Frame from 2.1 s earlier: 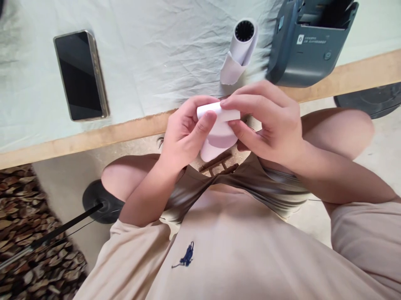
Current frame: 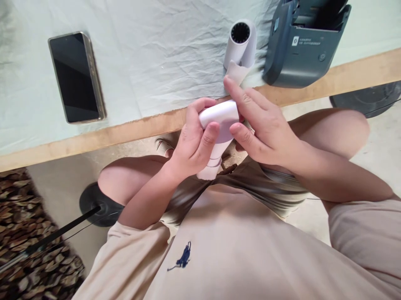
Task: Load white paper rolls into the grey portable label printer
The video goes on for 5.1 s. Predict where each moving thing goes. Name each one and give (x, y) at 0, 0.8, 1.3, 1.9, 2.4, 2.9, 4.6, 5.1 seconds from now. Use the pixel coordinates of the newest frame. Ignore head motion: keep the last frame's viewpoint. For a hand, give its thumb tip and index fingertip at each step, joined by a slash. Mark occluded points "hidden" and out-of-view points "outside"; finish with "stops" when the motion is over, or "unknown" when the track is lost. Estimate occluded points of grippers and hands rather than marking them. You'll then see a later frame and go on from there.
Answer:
white paper roll with narrow core: (219, 115) (223, 116) (187, 103) (196, 108) (225, 118) (226, 111) (216, 109) (214, 114)
right hand: (225, 124)/(209, 88) (229, 131)/(218, 105) (234, 143)/(220, 133) (233, 126)/(231, 107) (228, 127)/(223, 117) (226, 120)/(220, 104) (229, 122)/(215, 101) (224, 130)/(214, 79)

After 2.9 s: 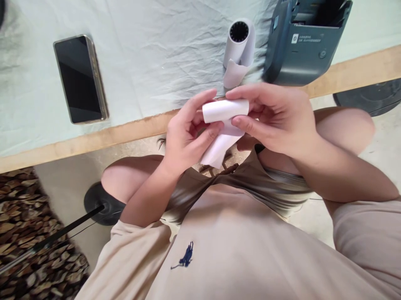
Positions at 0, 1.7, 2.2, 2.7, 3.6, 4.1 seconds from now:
white paper roll with narrow core: (225, 110) (216, 108) (213, 113) (222, 120) (201, 128) (210, 121)
right hand: (226, 119)/(219, 103) (228, 121)/(215, 100) (223, 129)/(213, 79) (218, 141)/(210, 92) (224, 137)/(227, 146) (218, 138)/(223, 134)

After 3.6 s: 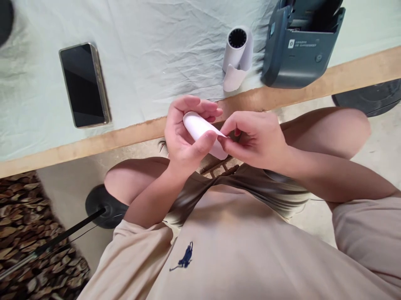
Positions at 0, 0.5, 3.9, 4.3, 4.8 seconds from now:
white paper roll with narrow core: (202, 131) (210, 123) (226, 130) (223, 122) (203, 114)
left hand: (213, 134)/(198, 106) (199, 125)/(208, 106) (222, 167)/(215, 110) (222, 161)/(222, 109) (202, 173)/(190, 97)
right hand: (224, 139)/(227, 148) (218, 140)/(224, 136) (224, 156)/(219, 107) (223, 149)/(221, 101) (231, 129)/(228, 91)

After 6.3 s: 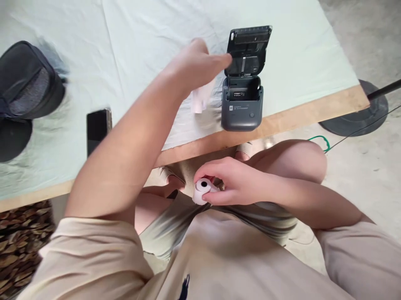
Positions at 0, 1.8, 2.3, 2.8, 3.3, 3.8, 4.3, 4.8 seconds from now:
white paper roll with narrow core: (201, 191) (182, 185) (175, 162) (159, 137) (147, 118) (155, 119) (156, 109) (158, 96)
grey portable label printer: (242, 102) (149, 115) (151, 131) (148, 123) (138, 129) (148, 131) (143, 127) (144, 127)
left hand: (227, 67)/(215, 64) (122, 90)/(133, 97) (121, 108)/(140, 120) (125, 109)/(145, 110) (127, 117)/(138, 115) (144, 120)/(139, 113) (125, 110)/(137, 114) (127, 110)/(137, 113)
right hand: (204, 197)/(197, 193) (184, 187)/(179, 181) (171, 163)/(179, 148) unknown

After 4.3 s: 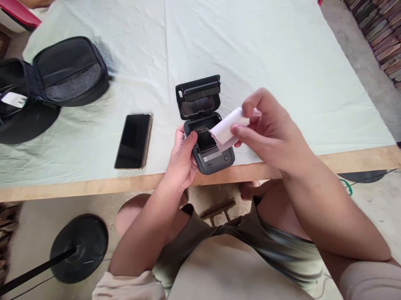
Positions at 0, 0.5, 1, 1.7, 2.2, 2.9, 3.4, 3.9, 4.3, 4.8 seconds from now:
white paper roll with narrow core: (226, 128) (239, 119) (262, 103) (212, 138) (211, 142) (215, 145) (218, 167) (215, 158) stops
left hand: (198, 124)/(194, 126) (200, 124)/(194, 126) (203, 126)/(194, 127) (202, 126)/(197, 127) (201, 128)/(195, 127) (221, 155)/(202, 127) (207, 140)/(202, 124) (185, 127)/(199, 117) (184, 129)/(196, 120) (182, 125)/(202, 117)

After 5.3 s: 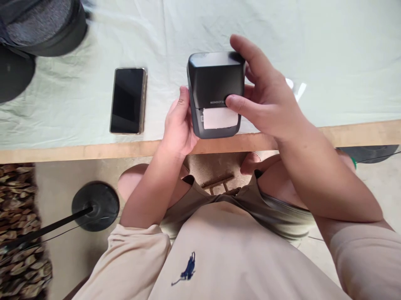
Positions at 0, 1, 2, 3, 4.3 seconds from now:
white paper roll with narrow core: (220, 118) (227, 104) (330, 63) (342, 58) (342, 58)
white paper roll with wide black core: hidden hidden (272, 94) (250, 73) (228, 103)
grey portable label printer: (216, 96) (224, 108) (209, 98) (216, 103) (220, 109)
left hand: (182, 78)/(212, 78) (210, 94)/(216, 87) (188, 84)/(202, 78) (190, 91)/(203, 90) (204, 94)/(209, 101)
right hand: (217, 104)/(213, 45) (231, 112)/(224, 96) (328, 78)/(344, 39) (241, 80)/(247, 71) (224, 92)/(226, 96)

